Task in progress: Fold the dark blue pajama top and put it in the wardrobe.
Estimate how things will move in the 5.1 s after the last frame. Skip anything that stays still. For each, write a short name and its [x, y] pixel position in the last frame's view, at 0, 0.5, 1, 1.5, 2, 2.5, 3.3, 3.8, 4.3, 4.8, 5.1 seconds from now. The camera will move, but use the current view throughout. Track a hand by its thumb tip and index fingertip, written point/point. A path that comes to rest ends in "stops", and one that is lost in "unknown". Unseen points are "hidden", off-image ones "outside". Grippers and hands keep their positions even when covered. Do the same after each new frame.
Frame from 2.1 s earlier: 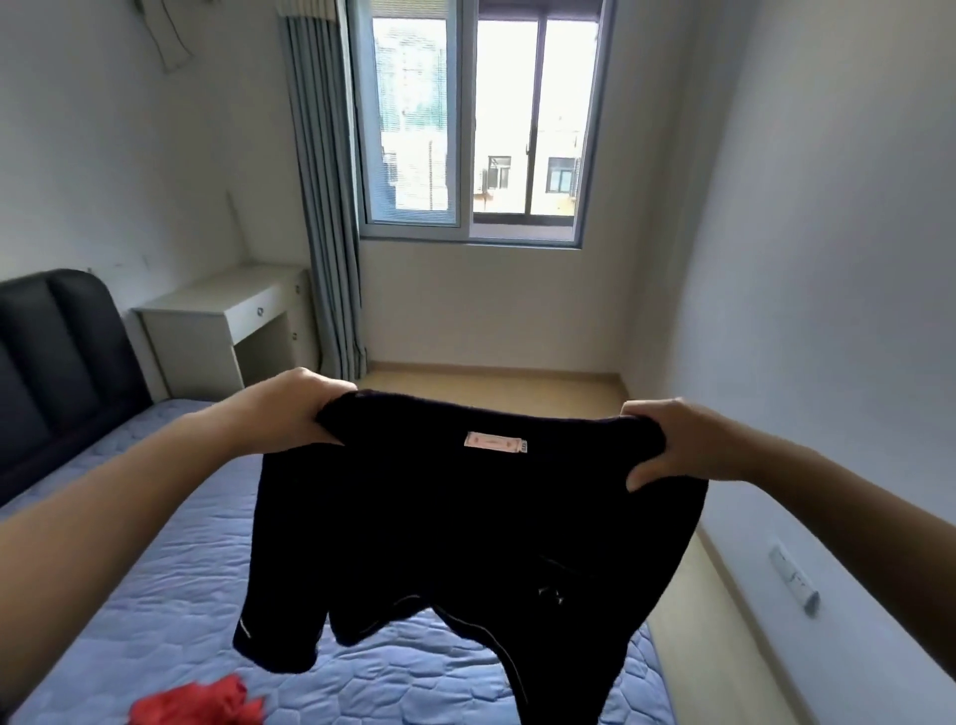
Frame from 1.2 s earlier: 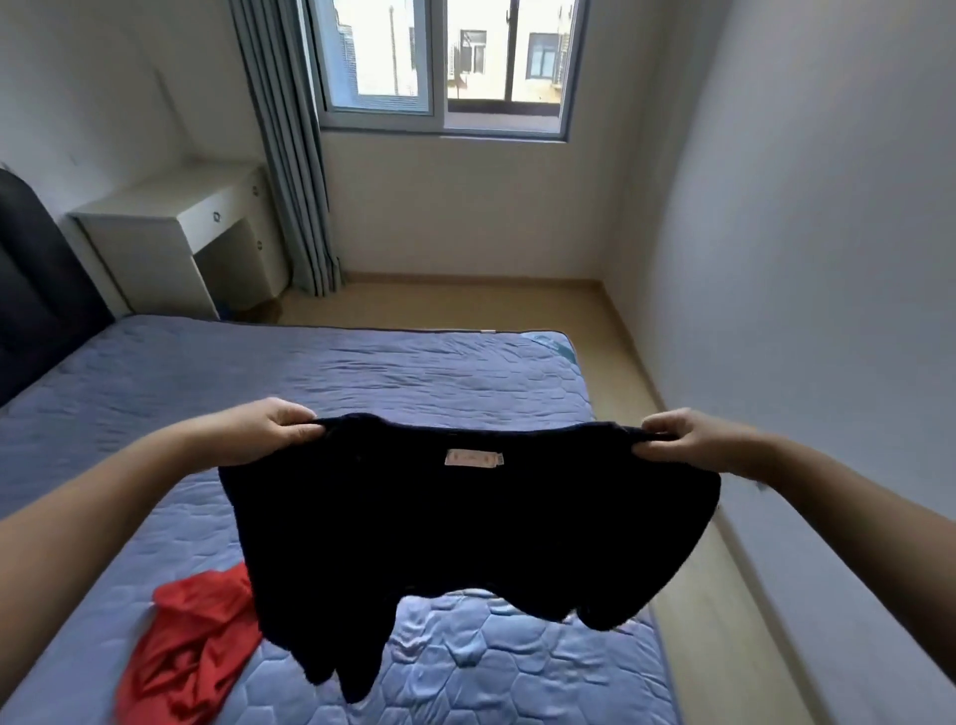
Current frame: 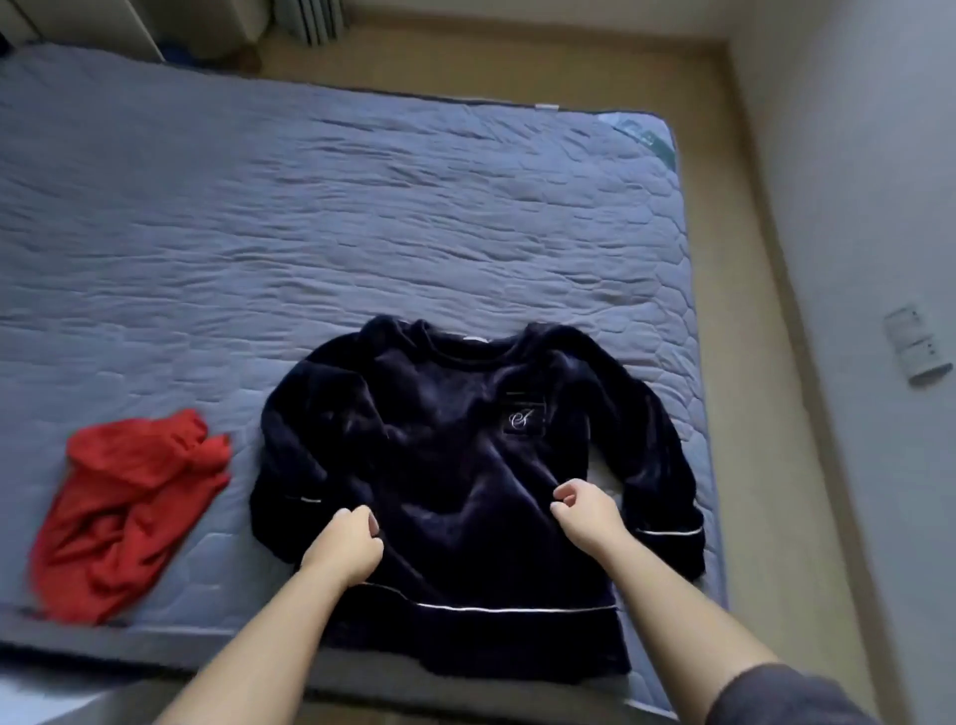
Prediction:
dark blue pajama top: [471, 493] [455, 481] [461, 487] [468, 491] [383, 451] [411, 436] [380, 424] [452, 487] [452, 487] [451, 491] [483, 485]
left hand: [371, 535]/[376, 530] [335, 609]/[304, 580] [294, 652]/[270, 643] [283, 495]/[268, 492] [22, 386]/outside [91, 423]/[71, 428] [88, 408]/[48, 391] [267, 451]/[267, 410] [511, 591]/[510, 542] [576, 515]/[572, 502] [631, 502]/[618, 493]
right hand: [555, 506]/[552, 497] [575, 619]/[592, 575] [586, 657]/[597, 596] [323, 497]/[336, 468] [235, 419]/[251, 402] [240, 429]/[252, 400] [241, 397]/[263, 368] [390, 450]/[411, 425] [626, 555]/[638, 528] [673, 522]/[697, 533] [758, 495]/[748, 492]

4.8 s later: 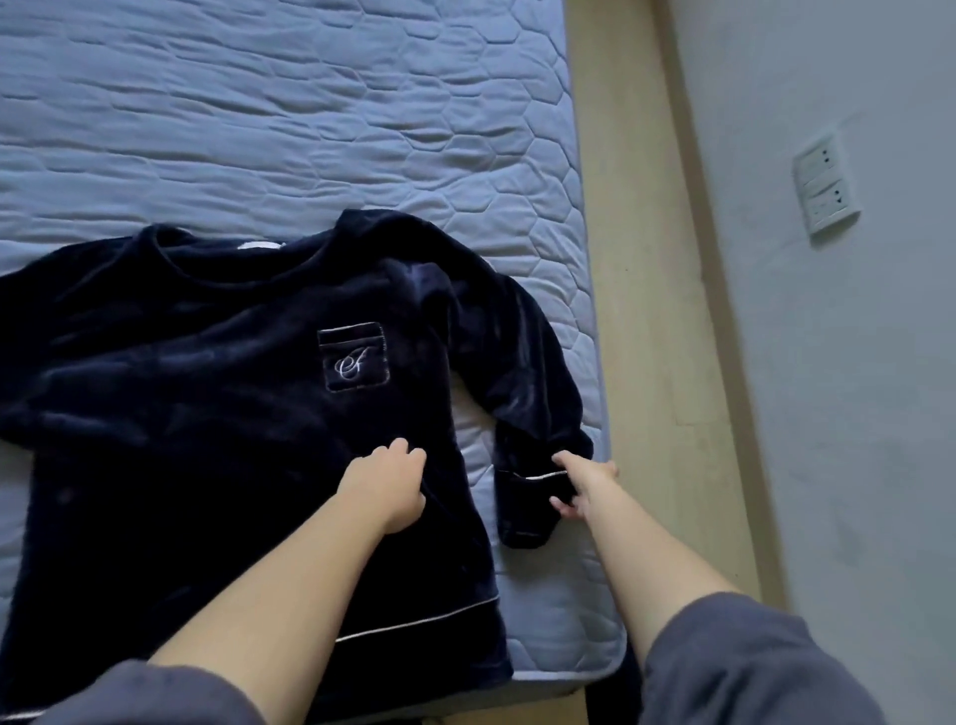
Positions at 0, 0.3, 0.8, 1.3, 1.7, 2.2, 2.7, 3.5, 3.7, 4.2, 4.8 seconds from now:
dark blue pajama top: [254, 471] [280, 465] [294, 399] [318, 373] [373, 376] [351, 366] [354, 349] [402, 317] [401, 316] [388, 323] [393, 328]
left hand: [416, 483]/[417, 462] [491, 451]/[478, 437] [454, 287]/[440, 281] [397, 233]/[346, 228] [392, 238]/[349, 228] [384, 206]/[347, 172] [540, 276]/[509, 242] [591, 289]/[586, 248] [578, 297]/[569, 257] [567, 293]/[548, 249] [575, 295]/[563, 260]
right hand: [551, 459]/[582, 462] [649, 410]/[639, 406] [683, 279]/[691, 261] [649, 324]/[666, 316] [657, 328]/[669, 312] [662, 325]/[666, 330] [674, 304]/[674, 303] [720, 300]/[703, 300] [717, 302]/[702, 283] [726, 327]/[709, 318] [666, 336]/[671, 331]

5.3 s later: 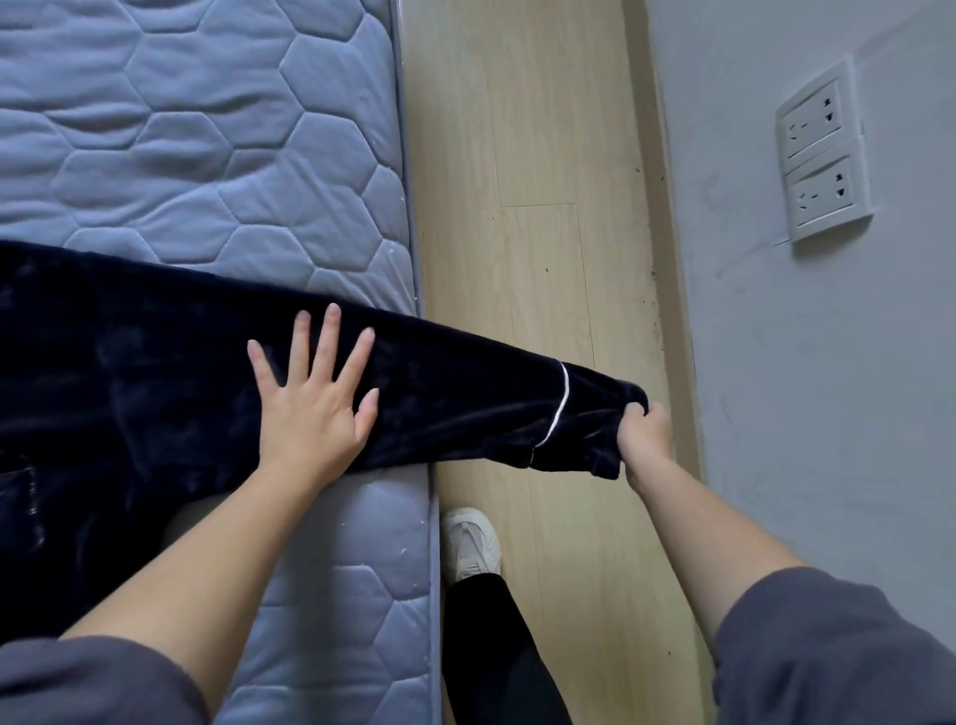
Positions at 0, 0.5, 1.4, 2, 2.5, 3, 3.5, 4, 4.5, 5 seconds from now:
dark blue pajama top: [82, 471] [47, 481] outside outside outside outside outside outside outside outside
left hand: [370, 387]/[359, 330] [363, 398]/[357, 341] [400, 390]/[416, 384] outside outside outside outside outside outside outside
right hand: [638, 412]/[628, 413] [555, 470]/[543, 448] [556, 408]/[527, 339] outside outside outside outside outside outside outside

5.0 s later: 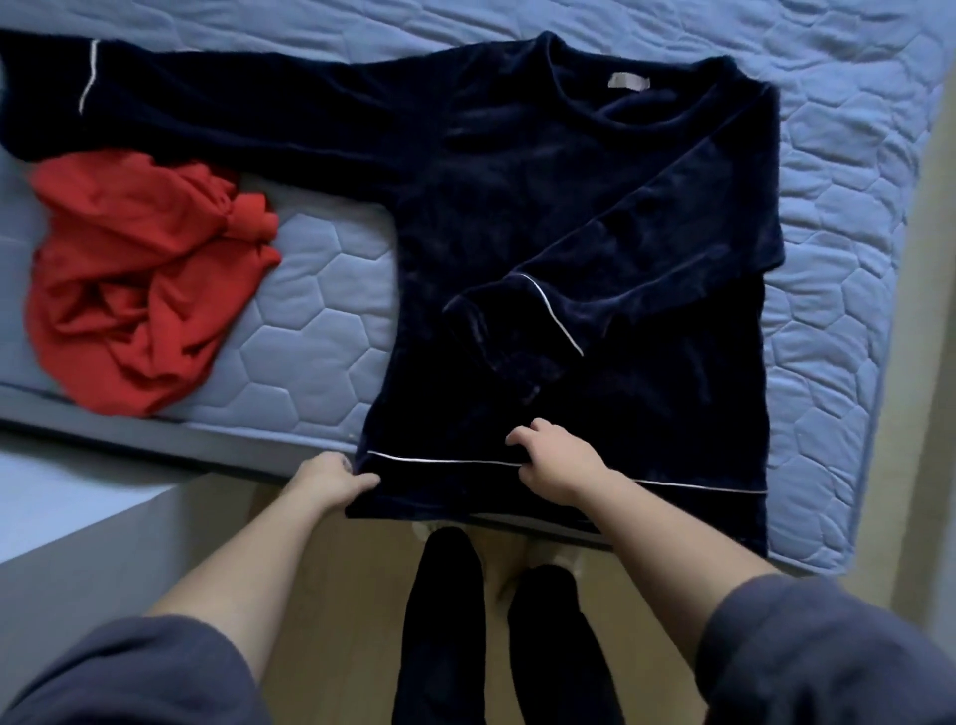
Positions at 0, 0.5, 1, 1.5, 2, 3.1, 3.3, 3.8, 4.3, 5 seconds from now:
dark blue pajama top: [575, 299] [569, 276] [475, 232] [468, 222] [550, 269] [595, 310] [583, 295] [561, 264] [534, 249] [551, 284]
left hand: [376, 471]/[350, 487] [284, 267]/[286, 269] [41, 121]/outside [27, 59]/[14, 45] [383, 170]/[389, 172] [490, 265]/[482, 256] [439, 218]/[419, 234] [425, 210]/[415, 226] [397, 190]/[387, 202] [597, 256]/[599, 203]
right hand: [522, 461]/[505, 432] [435, 332]/[417, 300] [303, 212]/[329, 151] [284, 159]/[328, 122] [431, 143]/[429, 133] [685, 345]/[714, 313] [614, 270]/[628, 228] [484, 101]/[498, 99] [446, 97]/[464, 47] [717, 227]/[753, 209]

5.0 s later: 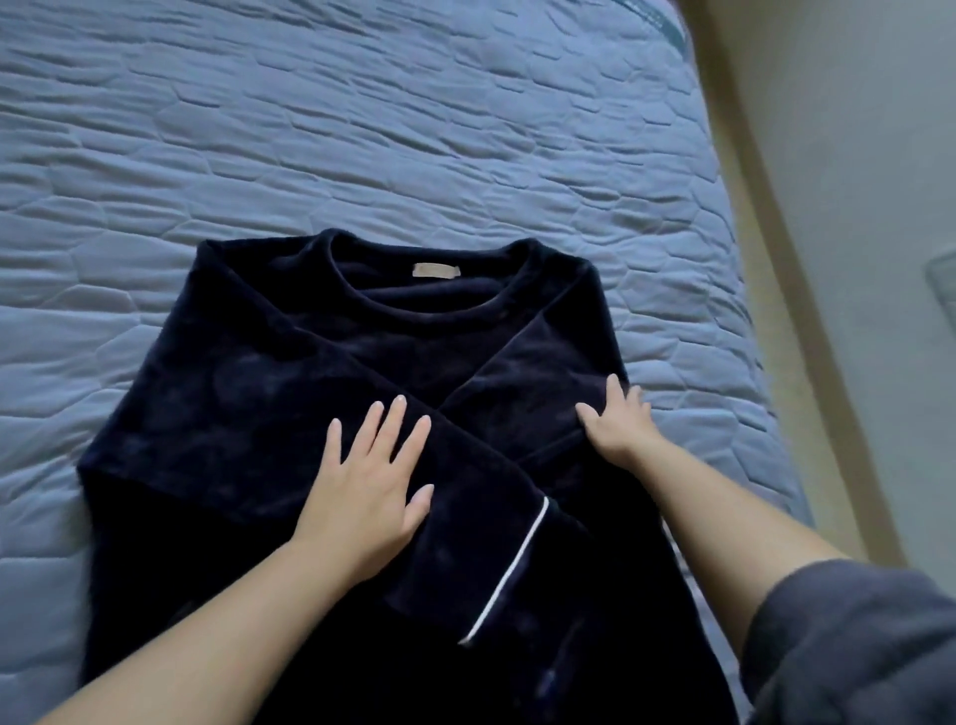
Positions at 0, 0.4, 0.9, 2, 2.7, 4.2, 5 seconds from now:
dark blue pajama top: [388, 516] [405, 489] [407, 475] [414, 539] [415, 555] [422, 399] [367, 604]
left hand: [433, 480]/[424, 408] [476, 443]/[454, 392] [466, 446]/[451, 398] outside outside [348, 535]/[316, 428] [116, 657]/[171, 558]
right hand: [580, 404]/[613, 377] [543, 334]/[559, 285] [528, 337]/[537, 293] outside/[643, 689] outside [540, 546]/[544, 442] outside

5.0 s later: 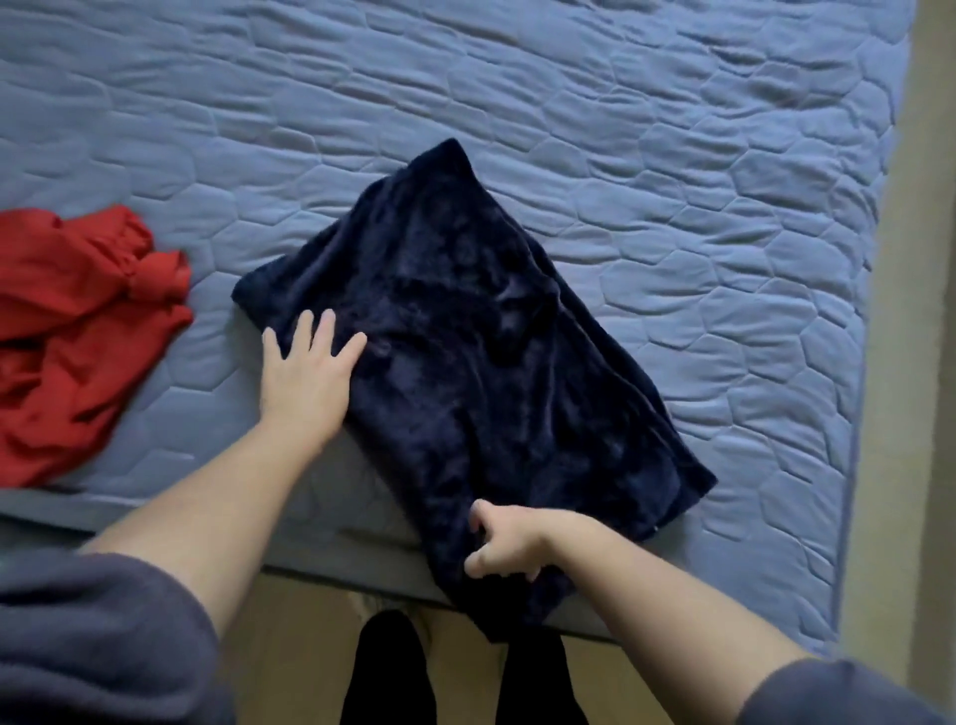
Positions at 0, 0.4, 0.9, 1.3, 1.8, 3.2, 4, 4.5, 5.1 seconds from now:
dark blue pajama top: [471, 381] [455, 381] [464, 386] [465, 333] [568, 50] [518, 374] [522, 366] [523, 366] [517, 373]
left hand: [332, 369]/[356, 323] [431, 362]/[415, 315] [372, 381]/[341, 402] [312, 223]/[353, 257] outside/[402, 67] [423, 255]/[448, 237] [493, 343]/[491, 290] [479, 310]/[476, 255] [437, 300]/[426, 315]
right hand: [470, 561]/[477, 536] [482, 357]/[474, 311] [524, 322]/[542, 325] [584, 243]/[573, 245] [684, 213]/[675, 198] [624, 309]/[627, 277] [511, 357]/[521, 303] [533, 339]/[546, 294] [604, 362]/[619, 375]

